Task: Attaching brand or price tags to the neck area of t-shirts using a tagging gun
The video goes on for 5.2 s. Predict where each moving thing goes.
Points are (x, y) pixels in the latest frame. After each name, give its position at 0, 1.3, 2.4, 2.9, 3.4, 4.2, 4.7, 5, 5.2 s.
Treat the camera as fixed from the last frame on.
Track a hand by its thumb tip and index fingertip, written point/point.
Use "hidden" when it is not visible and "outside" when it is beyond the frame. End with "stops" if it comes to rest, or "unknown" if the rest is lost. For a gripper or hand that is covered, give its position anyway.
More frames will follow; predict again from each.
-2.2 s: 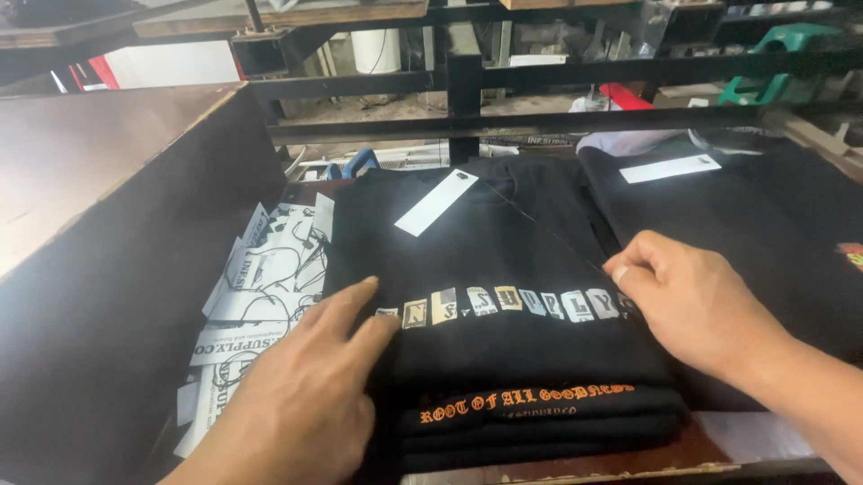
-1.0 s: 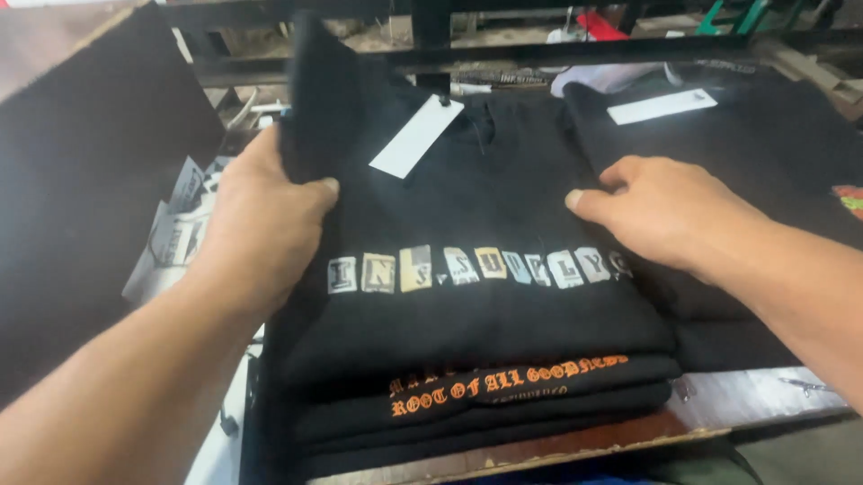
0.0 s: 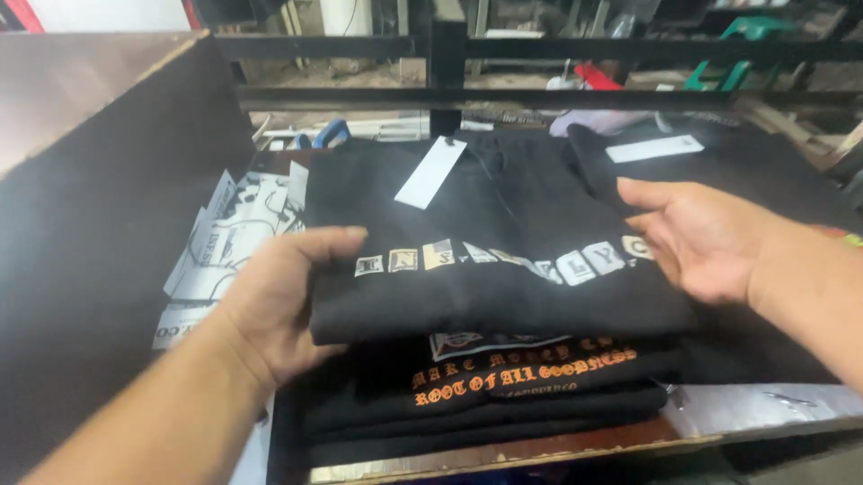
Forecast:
folded black t-shirt with cut-out lettering: (485, 240) (502, 255) (544, 253) (553, 249) (555, 220) (534, 234) (548, 226) (541, 239) (547, 238)
left hand: (365, 240)/(380, 246) (386, 196)/(388, 192) (380, 323)/(340, 329) (380, 303)/(372, 328) (415, 228)/(423, 247) (374, 244)/(426, 247) (434, 175)/(551, 193) (356, 220)/(498, 226) (256, 235)/(363, 251)
right hand: (618, 189)/(590, 222) (578, 192)/(574, 177) (680, 245)/(632, 248) (718, 208)/(654, 213) (786, 188)/(703, 193) (725, 183)/(652, 198) (684, 251)/(639, 272) (621, 215)/(599, 240) (619, 218)/(606, 239)

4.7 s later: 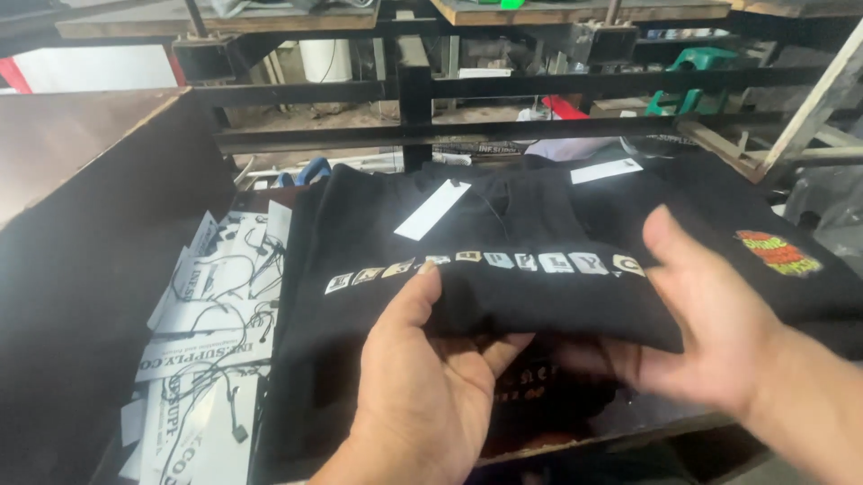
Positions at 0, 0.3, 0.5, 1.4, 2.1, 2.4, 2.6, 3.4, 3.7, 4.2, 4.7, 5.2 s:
folded black t-shirt with cut-out lettering: (492, 247) (486, 261) (492, 259) (698, 225) (506, 162) stops
white hang tag with black string: hidden hidden hidden hidden hidden hidden hidden hidden hidden (248, 250) (201, 229) (349, 205)
left hand: (371, 208)/(475, 217) (308, 248)/(435, 247) (228, 269)/(327, 278) (595, 215)/(566, 187) (387, 253)/(356, 231) (265, 246)/(251, 221) (216, 253)/(223, 231) (224, 220)/(220, 235) (256, 241)/(232, 243) (246, 214)/(234, 228) (190, 183)/(200, 201) (334, 189)/(350, 187)
right hand: (612, 261)/(580, 282) (567, 233)/(550, 257) (570, 236)/(561, 256) (736, 211)/(788, 173) (489, 328)/(477, 266) (439, 280)/(435, 231) (417, 256)/(416, 215) (403, 240)/(388, 216) (401, 237)/(390, 215) (404, 234)/(392, 216) (403, 232)/(393, 217) (399, 177)/(376, 166)

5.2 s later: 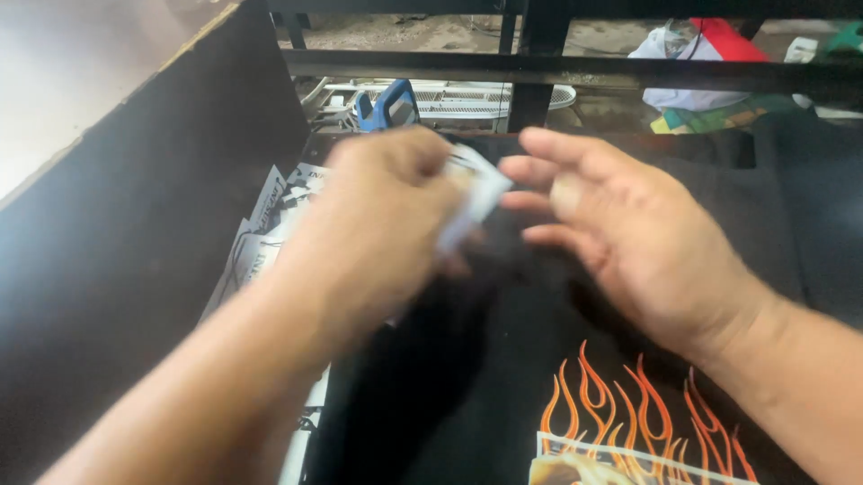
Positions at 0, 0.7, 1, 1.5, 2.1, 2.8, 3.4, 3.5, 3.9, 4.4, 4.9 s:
white hang tag with black string: (465, 202) (460, 202) (502, 196) (411, 276) (434, 262) (430, 266) (436, 261) (433, 262) (439, 258) stops
left hand: (458, 197)/(479, 193) (456, 154)/(466, 151) (500, 149)/(512, 146) (560, 216)/(554, 171) (577, 238)/(569, 251) (579, 211)/(575, 224) (604, 230)/(608, 215) (601, 223)/(601, 220) (573, 182)/(571, 189) (559, 193)/(559, 201) (558, 187)/(553, 193)
right hand: (563, 189)/(519, 155) (616, 185)/(596, 188) (546, 210)/(536, 208) (584, 234)/(580, 252) (608, 225)/(597, 209) (598, 223)/(597, 236) (613, 208)/(630, 232) (615, 205)/(634, 227) (613, 217)/(608, 185) (607, 191)/(610, 211) (611, 205)/(607, 206)

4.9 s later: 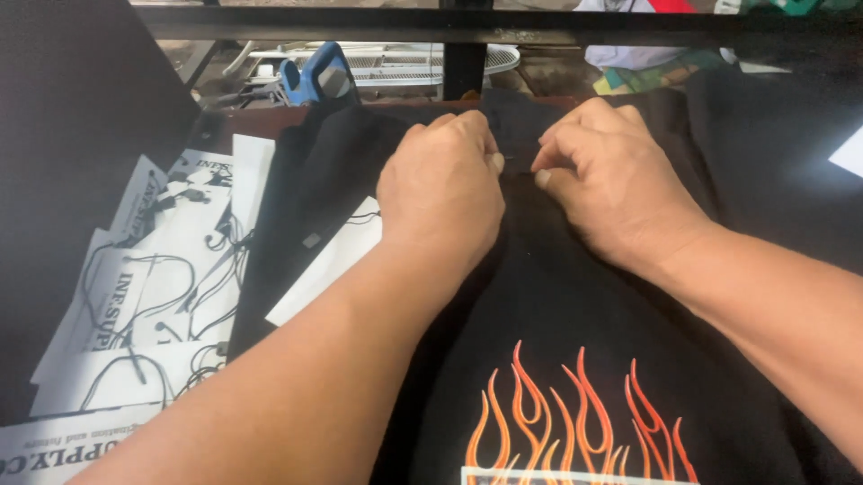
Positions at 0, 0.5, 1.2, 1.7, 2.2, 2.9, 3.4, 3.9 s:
left hand: (487, 160)/(482, 167) (485, 161)/(482, 169) (486, 161)/(485, 169) (475, 175)/(495, 165) (472, 172)/(495, 157) (473, 177)/(500, 164) (492, 168)/(503, 167) (495, 149)/(496, 156)
right hand: (546, 177)/(542, 178) (548, 185)/(533, 165) (542, 171)/(546, 177) (550, 169)/(553, 170) (535, 148)/(531, 153) (536, 155)/(538, 171) (537, 170)/(545, 151) (542, 167)/(536, 166)

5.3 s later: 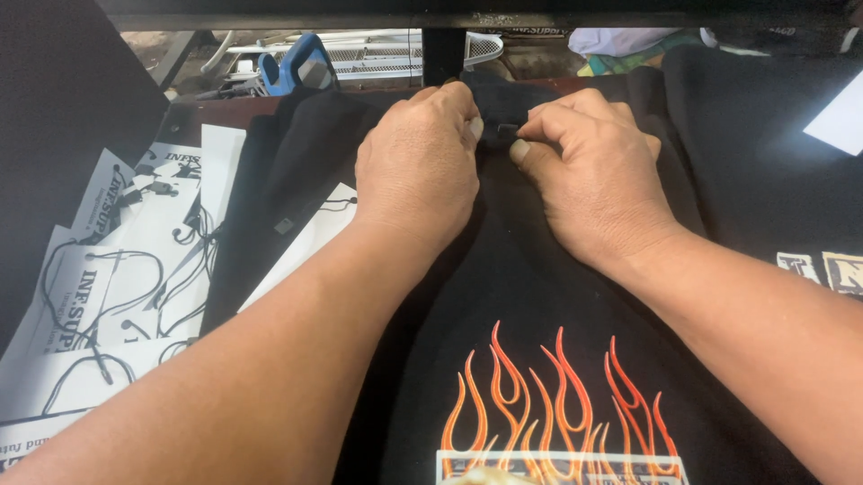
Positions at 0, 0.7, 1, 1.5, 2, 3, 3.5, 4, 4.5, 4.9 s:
left hand: (461, 124)/(465, 138) (438, 137)/(459, 145) (458, 127)/(467, 142) (449, 136)/(473, 150) (470, 127)/(480, 144) stops

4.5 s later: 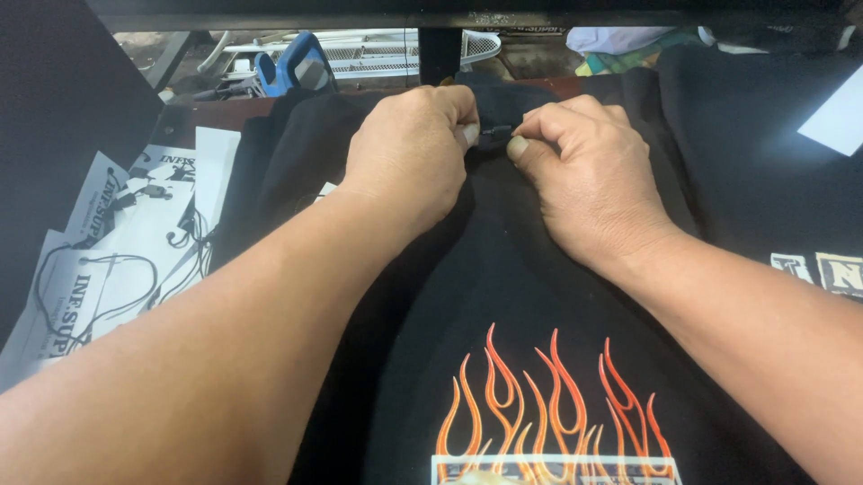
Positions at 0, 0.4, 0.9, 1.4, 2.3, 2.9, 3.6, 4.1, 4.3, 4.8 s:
left hand: (460, 129)/(465, 150) (460, 130)/(465, 149) (459, 133)/(468, 149) (454, 141)/(462, 147) (467, 130)/(457, 155) (459, 146)/(472, 155) (473, 139)/(480, 158) (479, 137)/(486, 152) (481, 136)/(487, 150) (476, 118)/(471, 138)

